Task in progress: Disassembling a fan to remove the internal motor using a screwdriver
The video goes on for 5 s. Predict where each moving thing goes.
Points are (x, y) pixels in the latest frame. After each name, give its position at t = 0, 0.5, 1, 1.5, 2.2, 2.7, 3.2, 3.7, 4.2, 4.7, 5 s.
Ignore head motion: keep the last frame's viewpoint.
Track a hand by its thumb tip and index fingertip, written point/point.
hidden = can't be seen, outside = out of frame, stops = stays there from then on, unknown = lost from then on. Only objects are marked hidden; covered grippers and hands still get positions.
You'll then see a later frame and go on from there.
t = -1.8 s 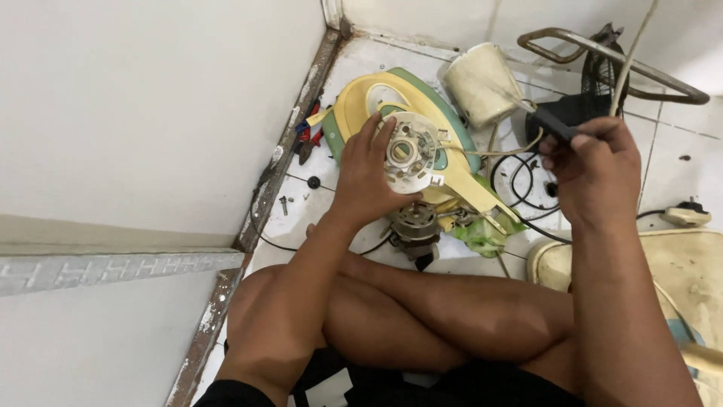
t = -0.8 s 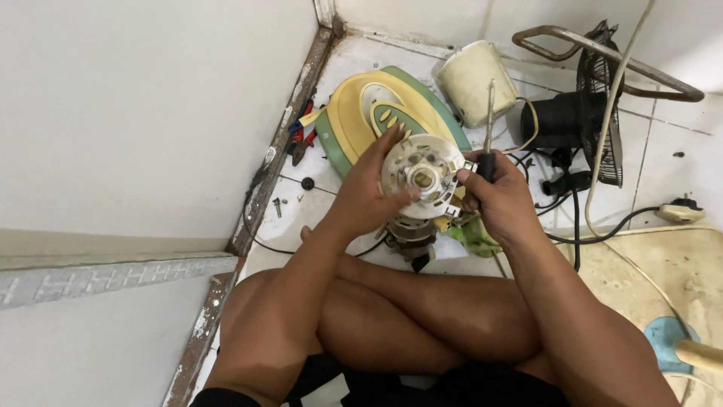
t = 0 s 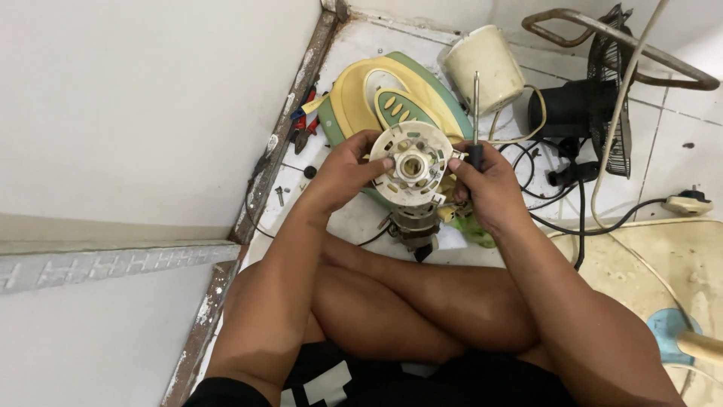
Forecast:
round white plastic motor cover: (411, 164) (392, 167) (387, 176) (389, 175) (350, 132) (311, 141) (309, 178) (295, 157) (300, 147) (301, 139) (302, 140)
black-handled screwdriver: (476, 140) (455, 147) (451, 153) (455, 152) (490, 134) (487, 135) (473, 141) (472, 145) (472, 144) (471, 141) (481, 139)
left hand: (389, 159)/(390, 142) (365, 150)/(369, 136) (365, 162)/(366, 145) (372, 164)/(370, 137) (350, 130)/(334, 111) (313, 135)/(296, 121) (311, 169)/(295, 158) (298, 150)/(281, 145) (296, 145)/(278, 153) (303, 145)/(283, 151) (302, 141)/(281, 137)
right hand: (454, 162)/(457, 149) (434, 171)/(438, 158) (431, 176)/(435, 167) (434, 173)/(437, 166) (471, 151)/(471, 146) (472, 151)/(470, 145) (460, 159)/(458, 151) (459, 163)/(456, 153) (460, 164)/(457, 154) (458, 163)/(456, 153) (468, 160)/(465, 150)

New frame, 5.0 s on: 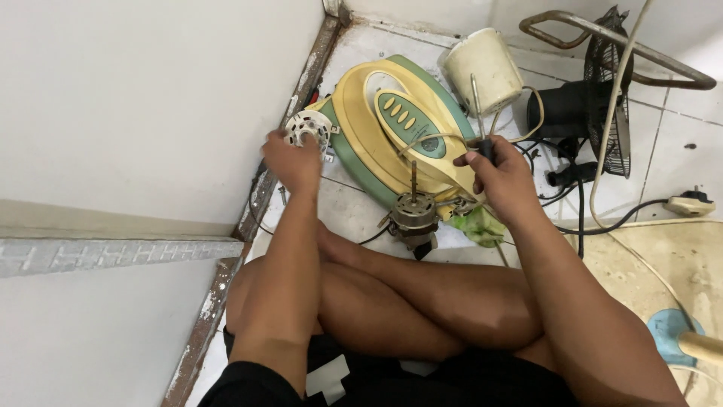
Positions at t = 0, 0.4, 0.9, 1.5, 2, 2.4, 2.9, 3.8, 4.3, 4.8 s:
black-handled screwdriver: (483, 136) (506, 125) (526, 113) (515, 138) (534, 148) (507, 152) (488, 152) (447, 183) (461, 173) (456, 181)
metal fan motor with shaft: (415, 216) (418, 211) (403, 189) (419, 157) (393, 126) (340, 109) (346, 118) (402, 146) (415, 156) (415, 158)
left hand: (305, 137)/(284, 133) (435, 223)/(400, 194) (411, 212)/(389, 165) (445, 184)/(403, 114) (391, 133)/(355, 101) (299, 99)/(321, 102) (319, 103)/(330, 109) (437, 172)/(395, 114) (432, 178)/(410, 121) (430, 179)/(414, 125)
right hand: (470, 156)/(468, 147) (495, 143)/(491, 136) (515, 133)/(509, 123) (496, 158)/(499, 150) (510, 166)/(513, 155) (491, 167)/(492, 155) (475, 165)/(475, 153) (462, 210)/(454, 184) (487, 194)/(464, 180) (476, 198)/(459, 183)

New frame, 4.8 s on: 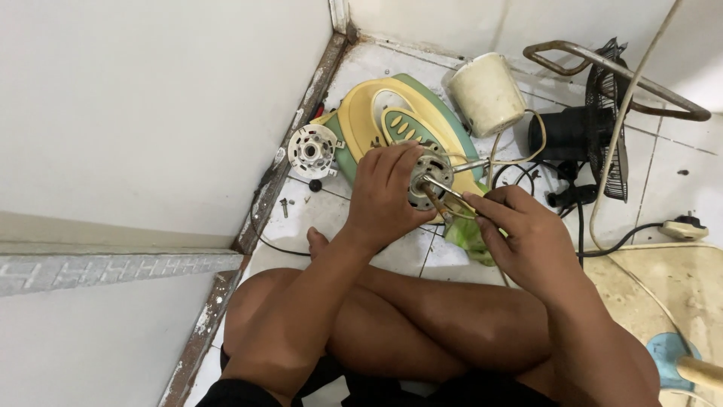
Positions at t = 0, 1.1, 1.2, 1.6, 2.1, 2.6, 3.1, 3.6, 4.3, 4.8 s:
black-handled screwdriver: (463, 200) (467, 204) (463, 200) (473, 203) (473, 210) (474, 209) (509, 183) (460, 192) (469, 201) (473, 182)
metal fan motor with shaft: (427, 177) (431, 181) (426, 176) (426, 179) (422, 179) (429, 182) (407, 174) (414, 184) (433, 187) (412, 167)
left hand: (437, 196)/(423, 144) (436, 196)/(424, 143) (436, 198)/(424, 144) (447, 208)/(421, 141) (443, 210)/(418, 139) (449, 218)/(423, 138) (428, 179)/(391, 129) (421, 165)/(396, 134) (451, 212)/(419, 149) (438, 177)/(385, 114)
right hand: (482, 217)/(466, 202) (477, 213)/(465, 199) (471, 213)/(460, 200) (482, 215)/(473, 197) (480, 223)/(474, 204) (482, 220)/(472, 203) (510, 201)/(508, 176) (434, 223)/(456, 178) (436, 230)/(447, 199) (449, 213)/(460, 190)

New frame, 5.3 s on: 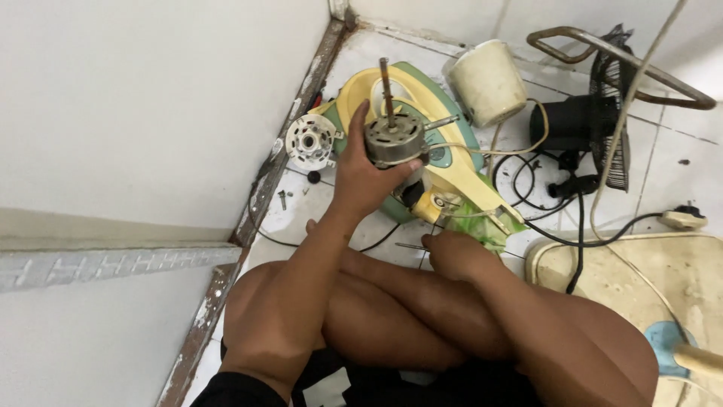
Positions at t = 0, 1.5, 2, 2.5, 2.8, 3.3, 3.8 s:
metal fan motor with shaft: (396, 146) (346, 117) (334, 101) (331, 92) (417, 138) (464, 167) (497, 161)
light green cloth rag: (486, 220) (521, 207) (579, 218) (556, 221) stops
left hand: (423, 156)/(365, 96) (352, 108)/(297, 87) (328, 109)/(287, 72) (332, 103)/(276, 63) (446, 163)/(375, 85) (481, 201)/(432, 103) (320, 109)/(320, 118)
right hand: (434, 255)/(432, 248) (541, 188)/(544, 186) (600, 207)/(599, 194) (483, 215)/(496, 181) (456, 216)/(477, 151) (449, 204)/(465, 175) (478, 185)/(499, 178)

